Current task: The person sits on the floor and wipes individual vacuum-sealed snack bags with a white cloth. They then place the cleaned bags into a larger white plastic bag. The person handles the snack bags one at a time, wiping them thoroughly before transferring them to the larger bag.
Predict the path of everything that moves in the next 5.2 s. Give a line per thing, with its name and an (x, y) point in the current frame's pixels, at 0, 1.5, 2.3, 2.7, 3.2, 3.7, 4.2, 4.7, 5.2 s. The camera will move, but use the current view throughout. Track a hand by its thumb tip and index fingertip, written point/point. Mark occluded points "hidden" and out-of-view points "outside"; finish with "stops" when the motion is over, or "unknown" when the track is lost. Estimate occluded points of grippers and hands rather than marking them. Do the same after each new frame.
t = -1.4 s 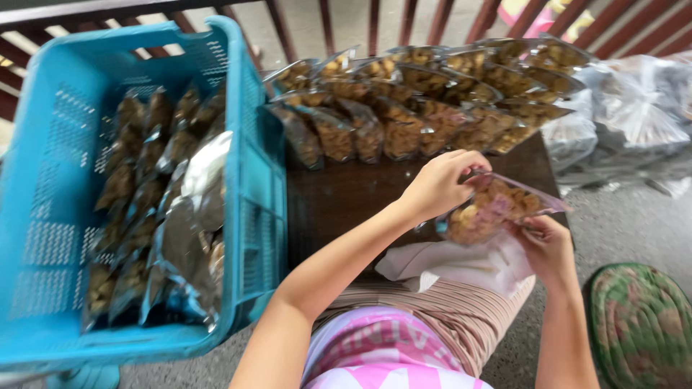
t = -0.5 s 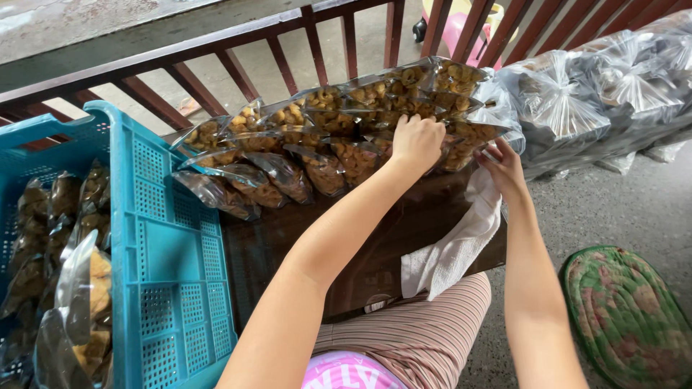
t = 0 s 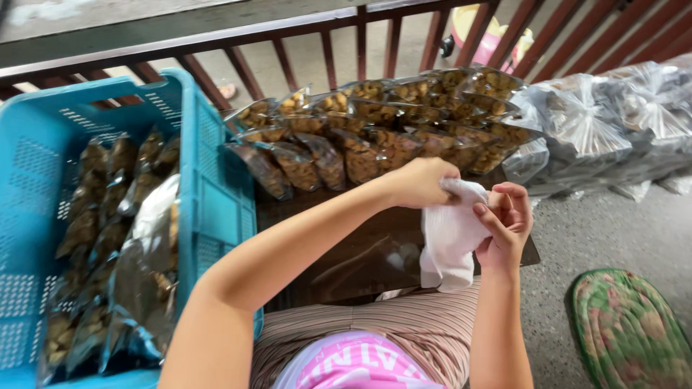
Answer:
white cloth: (452, 232) (320, 243) (419, 255) (372, 239) (336, 241) (347, 236) (368, 237) (361, 232) (353, 238)
clear and foil snack bag: (148, 243) (140, 199) (336, 294) (338, 301) (337, 308) (341, 305) (331, 302) (343, 297) (339, 298)
left hand: (459, 203)/(452, 191) (81, 226)/(47, 226) (334, 241)/(335, 236) (342, 251)/(344, 244) (326, 250)/(344, 243) (335, 238)/(344, 246) (324, 237)/(338, 237) (327, 253)/(333, 244) (325, 245)/(329, 237)
right hand: (476, 207)/(496, 191) (291, 218)/(289, 199) (386, 266)/(394, 234) (372, 261)/(369, 227) (351, 264)/(342, 249) (342, 269)/(327, 248) (380, 259)/(379, 247) (359, 250)/(343, 213) (349, 257)/(348, 240)

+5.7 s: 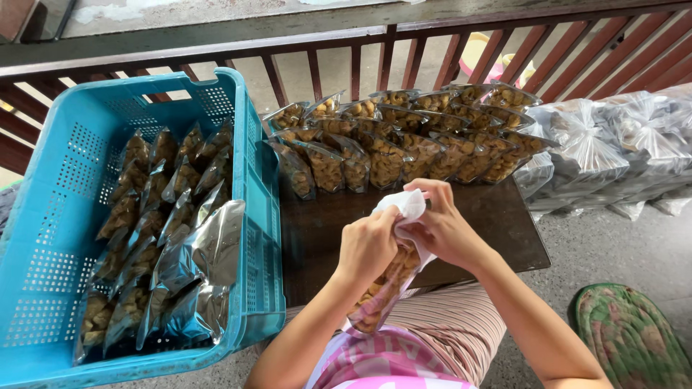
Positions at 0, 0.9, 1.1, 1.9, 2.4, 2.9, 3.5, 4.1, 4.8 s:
white cloth: (404, 212) (439, 211) (425, 211) (365, 220) (368, 196) (394, 215) (404, 242) (407, 190) (370, 224)
clear and foil snack bag: (387, 277) (395, 216) (390, 198) (357, 190) (367, 214) (370, 201) (362, 184) (396, 215) (333, 217)
left hand: (391, 224)/(394, 216) (392, 176)/(381, 153) (403, 194)/(385, 164) (326, 192)/(352, 170) (358, 207)/(373, 185) (368, 218)/(371, 190) (323, 174)/(361, 163) (372, 204)/(388, 184) (324, 199)/(324, 183)
right hand: (401, 234)/(402, 215) (404, 227)/(417, 205) (399, 229)/(403, 215) (367, 230)/(385, 181) (377, 220)/(367, 178) (367, 225)/(388, 175) (418, 241)/(410, 226) (381, 215)/(402, 171) (362, 213)/(363, 196)

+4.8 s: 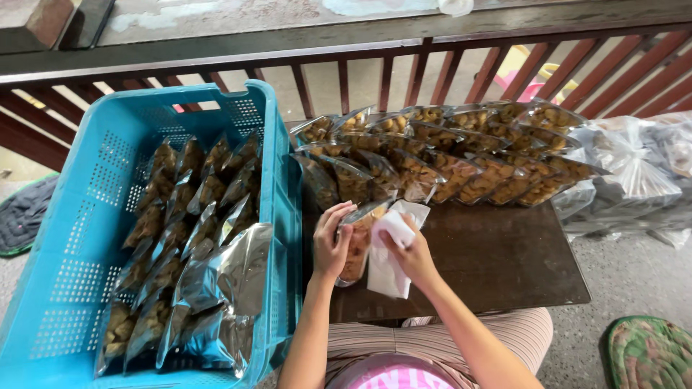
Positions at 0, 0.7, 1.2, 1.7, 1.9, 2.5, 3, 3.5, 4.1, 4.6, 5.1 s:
white cloth: (391, 249) (377, 237) (380, 252) (379, 311) (396, 311) (419, 277) (474, 289) (513, 277) (499, 302) (491, 299) (467, 307)
clear and foil snack bag: (357, 243) (332, 208) (329, 218) stops
clear and foil snack bag: (227, 270) (227, 270) (227, 270) (227, 270) (228, 274) (306, 257) (418, 320) (428, 326) (424, 331) (422, 330) (423, 341)
left hand: (349, 223)/(348, 205) (320, 203)/(311, 196) (364, 244)/(365, 238) (295, 273)/(296, 251) (234, 322)/(262, 258) (274, 318)/(289, 286) (419, 251)/(424, 251) (445, 262)/(442, 263) (441, 265)/(439, 263) (445, 262)/(435, 267) (451, 289)/(454, 269)
right hand: (384, 236)/(386, 218) (345, 225)/(353, 201) (378, 266)/(381, 252) (388, 290)/(386, 307) (381, 294)/(375, 307) (404, 242)/(392, 239) (472, 274)/(468, 260) (510, 283)/(525, 261) (478, 299)/(495, 280) (476, 308)/(491, 285) (464, 303)/(469, 265)

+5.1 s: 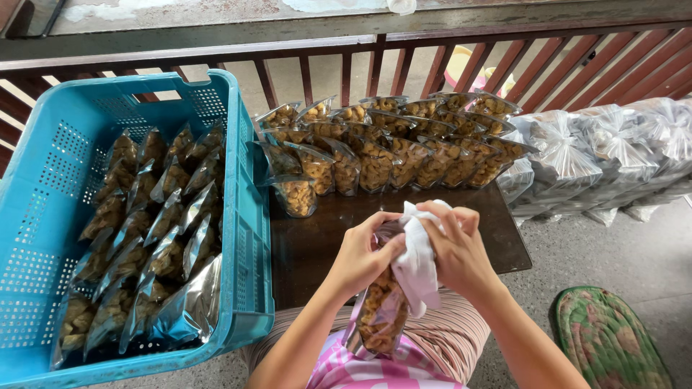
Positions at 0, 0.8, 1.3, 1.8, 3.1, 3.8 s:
white cloth: (417, 257) (430, 258) (439, 247) (479, 252) (423, 272) (419, 250)
clear and foil snack bag: (382, 294) (386, 289) (392, 284) (413, 281) (386, 279) (386, 265)
left hand: (401, 239)/(404, 223) (389, 231)/(407, 216) (386, 219)/(397, 213) (390, 226)/(390, 226) (383, 226)/(388, 230) (375, 220)/(375, 212)
right hand: (416, 255)/(417, 220) (438, 251)/(428, 229) (448, 250)/(441, 235) (466, 254)/(477, 221) (428, 264)/(428, 249) (426, 244)/(418, 226)

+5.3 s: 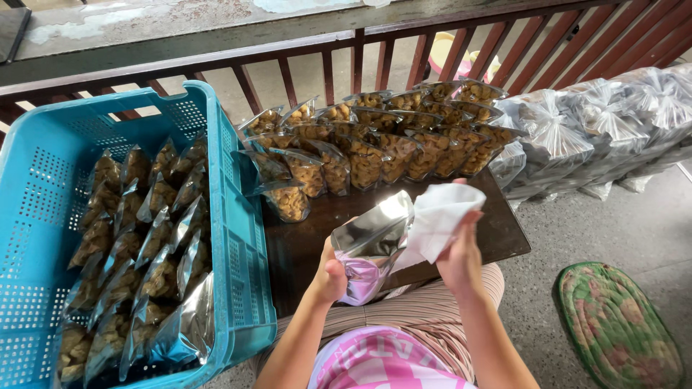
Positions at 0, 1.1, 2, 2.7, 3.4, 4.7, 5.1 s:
white cloth: (441, 219) (385, 251) (370, 219) (399, 263) (365, 245) (328, 258) (311, 249)
clear and foil snack bag: (370, 246) (339, 194) (376, 241) (357, 217) (325, 194) (310, 198) (310, 198)
left hand: (329, 268)/(374, 225) (305, 212)/(330, 202) (337, 214)/(374, 198) (343, 183)/(349, 170) (306, 181)/(306, 178) (202, 304)/(199, 274) (211, 357)/(207, 286)
right hand: (479, 220)/(459, 191) (379, 261)/(407, 210) (360, 234)/(365, 191) (415, 257)/(421, 226) (337, 189)/(343, 184) (360, 227)/(347, 233) (344, 219)/(327, 219)

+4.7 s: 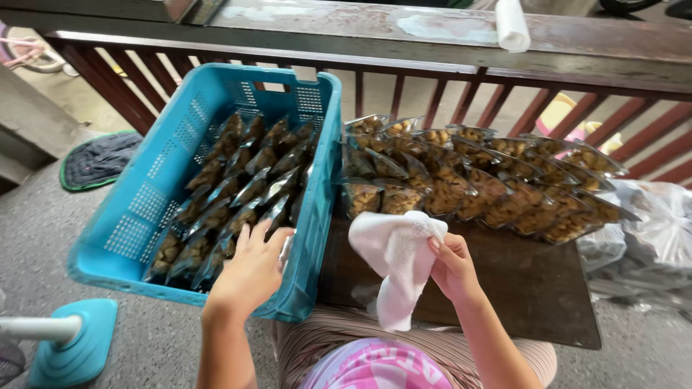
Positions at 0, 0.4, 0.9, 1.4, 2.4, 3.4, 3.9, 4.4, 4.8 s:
white cloth: (397, 259) (384, 246) (377, 275) (439, 268) (483, 289) (471, 275) (463, 264) (470, 270) (520, 254)
clear and foil snack bag: (276, 259) (267, 264) (269, 244) (382, 243) (419, 302) (434, 323) (427, 316) (416, 301) (424, 309)
left hand: (284, 254)/(290, 229) (273, 301)/(290, 242) (260, 233)/(261, 229) (349, 219)/(351, 218) (433, 241)/(425, 246) (454, 252)/(463, 252) (448, 247)/(454, 248) (431, 227)/(434, 233) (424, 242)/(423, 244)
right hand: (436, 243)/(422, 244) (425, 230)/(408, 225) (416, 251)/(400, 245) (470, 264)/(453, 252) (496, 274)/(492, 266) (454, 279)/(452, 254) (463, 279)/(452, 250) (493, 291)/(477, 264) (521, 264)/(521, 243)

